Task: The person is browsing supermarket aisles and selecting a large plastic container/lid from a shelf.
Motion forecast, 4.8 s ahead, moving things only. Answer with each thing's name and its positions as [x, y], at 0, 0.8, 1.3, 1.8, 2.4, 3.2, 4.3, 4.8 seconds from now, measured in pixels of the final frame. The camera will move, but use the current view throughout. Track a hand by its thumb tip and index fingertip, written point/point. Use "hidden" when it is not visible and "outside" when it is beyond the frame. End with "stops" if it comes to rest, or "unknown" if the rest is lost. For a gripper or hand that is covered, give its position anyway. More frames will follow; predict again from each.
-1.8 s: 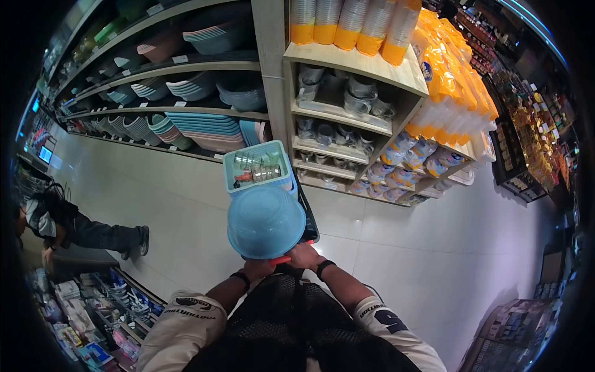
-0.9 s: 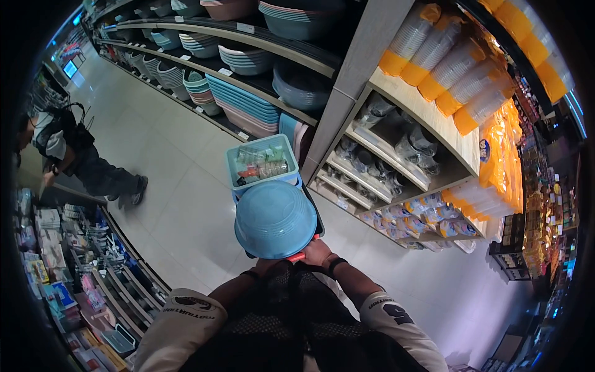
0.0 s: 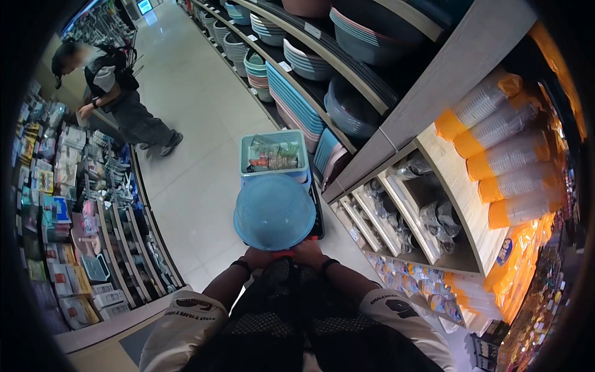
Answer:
loaded shopping cart with red handle: [277, 193] [273, 181] [267, 171] [260, 161] [254, 152] [248, 143] [249, 125] [245, 116]
left hand: [289, 255]/[288, 241] [280, 241]/[282, 232] [282, 225]/[284, 217] [280, 212]/[281, 206] [273, 208]/[275, 201] [268, 197]/[269, 192] [258, 175]/[260, 171] [254, 163]/[256, 158]
right hand: [290, 255]/[289, 246] [292, 239]/[292, 232] [292, 228]/[293, 223] [290, 214]/[291, 209] [285, 200]/[287, 195] [283, 192]/[284, 188] [274, 171]/[276, 168] [270, 161]/[271, 158]

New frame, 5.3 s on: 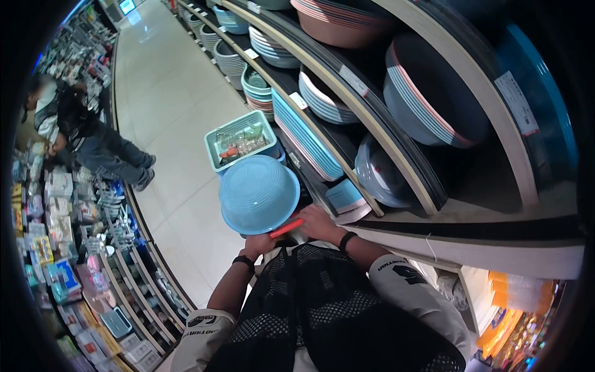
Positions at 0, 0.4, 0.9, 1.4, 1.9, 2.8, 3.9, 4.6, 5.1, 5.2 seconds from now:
clear plastic basin: [381, 172] [381, 171] [376, 169] [375, 169] [376, 173] [329, 179] [318, 173] [302, 190] [305, 190] [307, 189]
left hand: [276, 236]/[276, 231] [277, 237]/[276, 230] [279, 246]/[268, 237] [277, 248]/[265, 242] [283, 245]/[274, 237] [287, 219]/[293, 215] [257, 214]/[247, 188] [241, 208]/[226, 187] [248, 211]/[234, 191] [247, 210]/[237, 191]
right hand: [301, 228]/[300, 220] [368, 187]/[375, 181] [370, 192]/[380, 186] [379, 191]/[389, 184] [387, 190]/[397, 181] [363, 248]/[364, 233] [387, 198]/[377, 188] [368, 204]/[356, 196] [378, 204]/[367, 191] [385, 203]/[373, 190]

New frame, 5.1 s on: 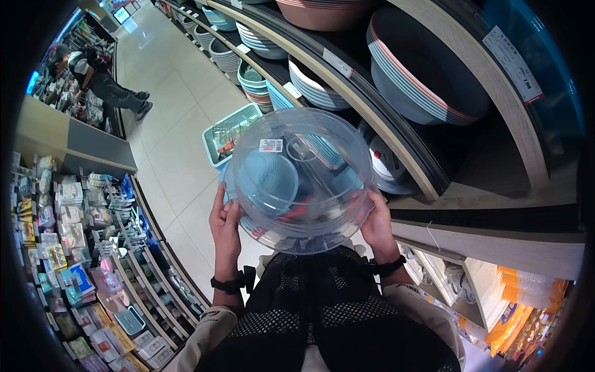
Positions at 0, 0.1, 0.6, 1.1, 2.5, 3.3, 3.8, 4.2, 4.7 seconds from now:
clear plastic basin: [299, 179] [301, 178] [306, 187] [306, 189] [290, 179] [293, 168] [289, 171] [288, 173] [305, 167]
left hand: [236, 203]/[224, 184] [235, 203]/[227, 185] [237, 207]/[247, 201] [232, 201]/[253, 189] [212, 196]/[217, 182] [245, 221]/[231, 187] [245, 222]/[234, 191] [233, 210]/[231, 190] [245, 209]/[251, 195]
right hand: [371, 190]/[360, 177] [378, 189]/[365, 176] [393, 212]/[370, 196] [354, 263]/[355, 235] [336, 197]/[334, 188] [338, 199]/[338, 189] [343, 202]/[340, 193] [353, 195]/[350, 180] [373, 208]/[370, 173]

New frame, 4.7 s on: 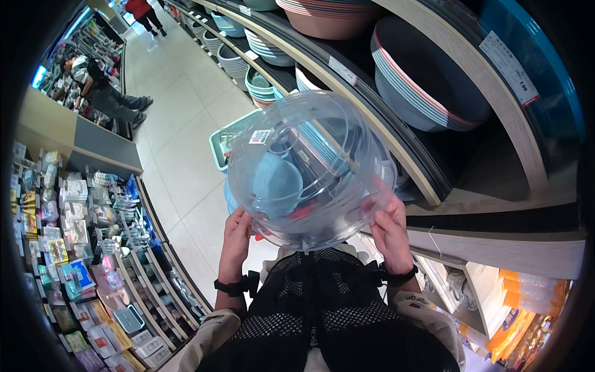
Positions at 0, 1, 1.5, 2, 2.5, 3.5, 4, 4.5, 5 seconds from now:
clear plastic basin: [310, 170] [285, 174] [256, 219] [274, 220] [285, 212] [287, 190] [328, 181] [367, 170] [386, 165]
left hand: [249, 210]/[257, 198] [226, 200]/[252, 187] [202, 198]/[222, 171] [201, 199]/[232, 176] [206, 200]/[244, 177] [224, 189]/[234, 169] [253, 189]/[268, 176] [262, 191]/[284, 186] [262, 193]/[282, 190]
right hand: [374, 211]/[372, 177] [343, 266]/[338, 247] [334, 228]/[326, 208] [341, 216]/[335, 198] [363, 200]/[358, 186] [350, 220]/[357, 190] [378, 215]/[378, 203] [397, 212]/[401, 205] [412, 187]/[417, 188]

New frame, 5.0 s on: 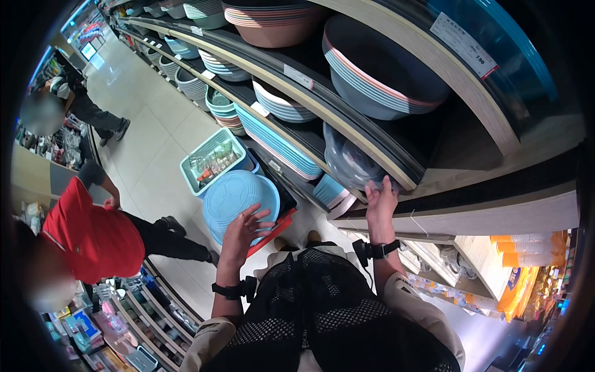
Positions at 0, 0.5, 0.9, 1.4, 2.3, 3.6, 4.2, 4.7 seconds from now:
loaded shopping cart with red handle: [237, 190] [237, 190] [237, 190] [230, 192] [226, 191] [216, 181] [212, 174] [204, 156]
left hand: [240, 212]/[259, 205] [268, 240]/[274, 235] [264, 254]/[263, 259] [259, 259]/[242, 250] [261, 254]/[257, 241] [250, 240]/[251, 234] [246, 234]/[246, 228] [237, 222]/[235, 214]
right hand: [386, 177]/[391, 177] [377, 180]/[385, 181] [316, 206]/[311, 203] [286, 237]/[280, 223] [281, 227]/[281, 226] [273, 210]/[272, 210] [269, 203]/[267, 202] [256, 187]/[256, 187]

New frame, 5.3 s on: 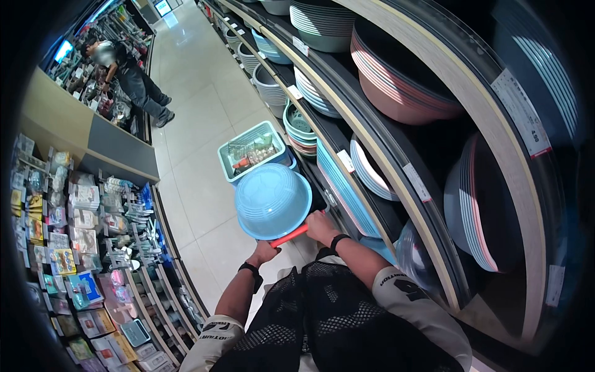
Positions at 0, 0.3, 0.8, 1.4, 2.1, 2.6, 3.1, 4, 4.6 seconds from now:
loaded shopping cart with red handle: [270, 185] [267, 178] [264, 171] [262, 168] [260, 164] [256, 161] [254, 157] [252, 153] [249, 152]
left hand: [281, 250]/[279, 242] [277, 244]/[275, 234] [273, 235]/[271, 229] [271, 232]/[268, 225] [268, 228]/[265, 223] [266, 225]/[262, 219] [263, 222]/[260, 214] [260, 216]/[258, 210] [260, 214]/[260, 209]
right hand: [311, 226]/[309, 225] [307, 219]/[306, 218] [303, 211]/[303, 210] [301, 207]/[301, 206] [298, 204]/[298, 203] [294, 201]/[295, 198] [291, 197]/[292, 194] [287, 194]/[286, 188] [285, 193]/[285, 186]

